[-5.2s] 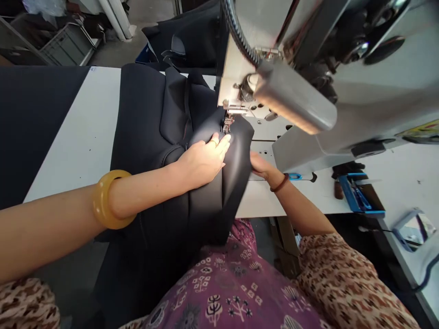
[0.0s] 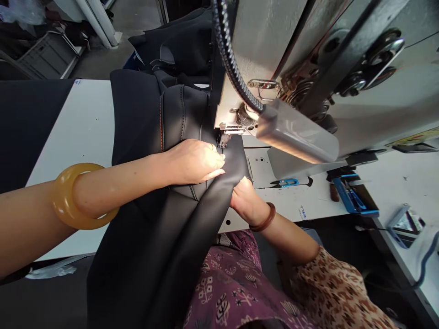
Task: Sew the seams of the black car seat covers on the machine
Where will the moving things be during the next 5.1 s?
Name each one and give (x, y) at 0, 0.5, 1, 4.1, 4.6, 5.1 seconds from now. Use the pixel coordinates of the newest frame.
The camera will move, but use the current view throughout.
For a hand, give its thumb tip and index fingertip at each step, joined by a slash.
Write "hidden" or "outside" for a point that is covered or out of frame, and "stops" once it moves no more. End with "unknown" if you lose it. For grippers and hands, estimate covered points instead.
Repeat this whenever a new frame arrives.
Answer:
black car seat cover: (171, 178) (183, 195) (184, 195) (195, 171) (194, 175) (193, 185)
left hand: (221, 170)/(219, 166) (214, 181)/(220, 166) (215, 185)/(222, 170) (240, 285)/(220, 231) (228, 243)/(210, 240) (223, 220)/(203, 215)

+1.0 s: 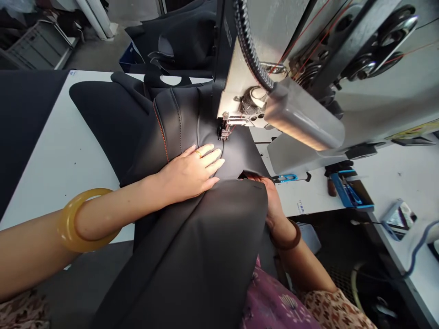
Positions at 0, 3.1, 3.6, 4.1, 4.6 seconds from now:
black car seat cover: (184, 187) (195, 163) (195, 165) (195, 174) (200, 176)
left hand: (215, 177)/(222, 163) (241, 271)/(221, 222) (229, 232)/(211, 230) (225, 209)/(205, 205) (225, 220)/(211, 197)
right hand: (243, 179)/(239, 180) (270, 146)/(267, 163) (266, 226)/(267, 222) (248, 211)/(230, 200) (292, 245)/(291, 227)

